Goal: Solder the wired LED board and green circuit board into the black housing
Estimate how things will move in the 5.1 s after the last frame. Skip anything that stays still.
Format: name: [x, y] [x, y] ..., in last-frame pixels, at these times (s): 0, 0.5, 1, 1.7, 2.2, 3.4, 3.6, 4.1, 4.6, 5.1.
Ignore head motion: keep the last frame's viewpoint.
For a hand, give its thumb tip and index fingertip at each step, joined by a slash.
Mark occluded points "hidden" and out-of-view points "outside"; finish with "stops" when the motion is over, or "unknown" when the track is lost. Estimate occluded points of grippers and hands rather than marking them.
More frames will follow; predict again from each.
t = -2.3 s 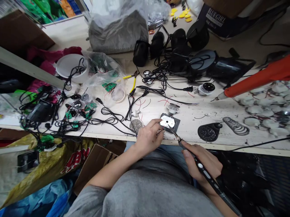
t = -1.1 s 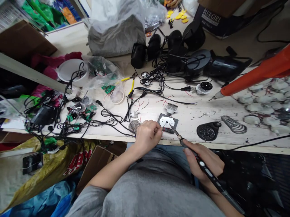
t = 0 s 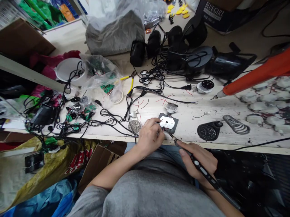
soldering iron: [196, 162] [191, 163] [200, 164] [184, 131] [178, 128] [198, 129] [196, 135] [175, 130] [179, 130] [178, 130]
white round LED board: [167, 122] [167, 122] [167, 122] [166, 122] [167, 121] [184, 115] stops
small green circuit board with wires: hidden hidden hidden [153, 139] [153, 136] [145, 136] stops
short thin red wire: hidden hidden hidden hidden hidden [192, 90] [172, 95] [161, 124] [163, 129] [164, 129]
left hand: [160, 131]/[160, 134] [160, 131]/[160, 134] [160, 130]/[160, 134] [156, 136]/[153, 135] [153, 131]/[153, 133] [185, 97]/[184, 97] [168, 99]/[170, 98] [160, 127]/[163, 124] [160, 128]/[162, 130] [162, 129]/[163, 132]
right hand: [182, 148]/[177, 143] [179, 147]/[174, 144] [188, 150]/[181, 143] [174, 128]/[173, 119] [173, 123]/[169, 116] [194, 125]/[194, 115] [188, 129]/[190, 121] [171, 125]/[169, 116] [175, 125]/[173, 118] [174, 125]/[171, 118]

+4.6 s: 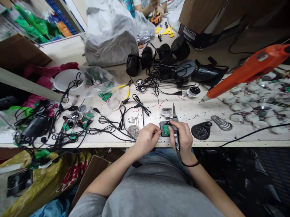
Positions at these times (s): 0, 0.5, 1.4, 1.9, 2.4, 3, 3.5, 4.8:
soldering iron: [176, 131] [176, 132] [179, 139] [176, 140] [177, 139] [183, 148] [176, 153] [167, 137]
short thin red wire: [161, 132] [162, 132] [163, 131] [162, 130] [163, 130] [155, 119] [151, 118] [156, 125]
left hand: [158, 131]/[160, 133] [160, 132]/[161, 134] [162, 131]/[161, 133] [161, 130]/[161, 133] [163, 130]/[161, 132] [155, 120]/[153, 123] [154, 117]/[150, 121] [156, 125]/[154, 128]
right hand: [172, 127]/[169, 120] [171, 128]/[167, 121] [170, 131]/[169, 126] [169, 133]/[166, 126] [169, 131]/[167, 125] [172, 137]/[169, 133] [166, 142]/[161, 137] [161, 127]/[160, 122]

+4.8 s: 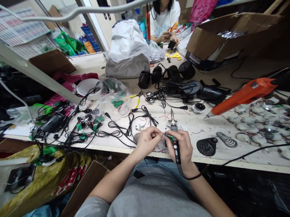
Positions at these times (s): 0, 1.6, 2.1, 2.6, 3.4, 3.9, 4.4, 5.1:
soldering iron: [175, 143] hidden hidden [253, 163] [237, 153] stops
yellow-handled cutters: [137, 98] [137, 98] [137, 98] [137, 98] [135, 99] [137, 104] [138, 95] [162, 155]
short thin red wire: [164, 134] [163, 129] [138, 100] [133, 109] [137, 127] [137, 127] [132, 127] [139, 120]
left hand: [163, 133]/[161, 136] [163, 131]/[160, 133] [140, 101]/[136, 103] [133, 110]/[131, 112] [138, 127]/[138, 130] [136, 126]/[137, 129] [132, 126]/[133, 129] [138, 120]/[140, 122]

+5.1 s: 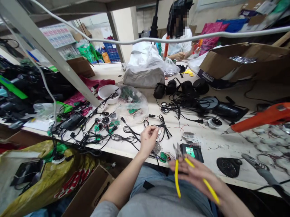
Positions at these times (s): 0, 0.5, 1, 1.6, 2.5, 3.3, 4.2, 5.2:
yellow-handled cutters: [185, 166] [186, 160] [180, 149] [182, 150] [182, 148] [181, 149] [181, 143] [180, 142]
short thin red wire: [159, 128] [165, 130] [167, 132] [169, 135] [171, 134] [171, 134] [171, 132] [169, 131]
left hand: [159, 128]/[158, 130] [167, 131]/[164, 132] [170, 133]/[165, 134] [172, 136]/[168, 137] [174, 135]/[170, 136] [175, 134]/[169, 136] [174, 132]/[169, 135] [173, 134]/[169, 135]
right hand: [185, 164]/[178, 159] [182, 164]/[177, 153] [175, 152]/[174, 140] [177, 152]/[175, 140] [178, 154]/[175, 145] [174, 152]/[176, 147] [178, 149]/[174, 140] [177, 148]/[173, 139]

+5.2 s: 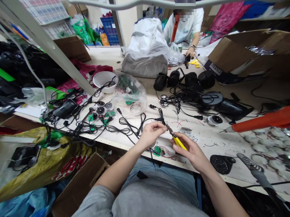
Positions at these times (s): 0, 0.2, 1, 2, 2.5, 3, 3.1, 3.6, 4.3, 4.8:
soldering iron: [259, 176] [259, 176] [259, 176] [259, 176] [287, 206] outside [245, 206] [226, 194] [219, 190] [218, 190]
yellow-handled cutters: [176, 139] [176, 139] [193, 131] [150, 98] stops
short thin red wire: [166, 127] [166, 127] [160, 124] [162, 130] [198, 146] [192, 143] [191, 141] [189, 139] stops
left hand: [169, 130]/[166, 130] [169, 129]/[165, 129] [163, 125]/[159, 127] [165, 130]/[160, 129] [200, 149]/[193, 146] [193, 144]/[188, 144] [190, 142]/[187, 144] [188, 138]/[184, 142] [190, 138]/[184, 142] [192, 138]/[185, 142]
right hand: [173, 145]/[169, 134] [172, 144]/[169, 134] [185, 130]/[186, 128] [174, 122]/[171, 118] [252, 175]/[270, 173] [227, 189]/[227, 178] [218, 182]/[217, 171] [201, 169]/[209, 162] [197, 165]/[206, 160] [196, 167]/[204, 161]

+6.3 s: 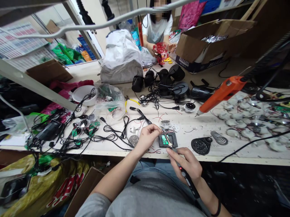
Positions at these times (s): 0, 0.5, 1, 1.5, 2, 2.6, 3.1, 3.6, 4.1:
soldering iron: [181, 169] [182, 145] [188, 139] [182, 141] [181, 140] [194, 151] [247, 204] [238, 190] [233, 185]
short thin red wire: [163, 130] [167, 136] [164, 138] [166, 134] [164, 132] [156, 114] [201, 141] [200, 141] [198, 141]
left hand: [162, 129]/[160, 133] [167, 137]/[167, 141] [163, 136]/[162, 141] [167, 135]/[163, 136] [165, 133]/[161, 135] [158, 112]/[153, 114] [198, 140]/[198, 144] [194, 140]/[195, 143] [195, 140]/[194, 143]
right hand: [172, 154]/[169, 148] [173, 137]/[170, 131] [183, 133]/[177, 125] [171, 135]/[171, 130] [166, 133]/[168, 127] [184, 141]/[181, 134] [231, 185]/[231, 176] [223, 172]/[222, 164] [219, 169]/[218, 161]

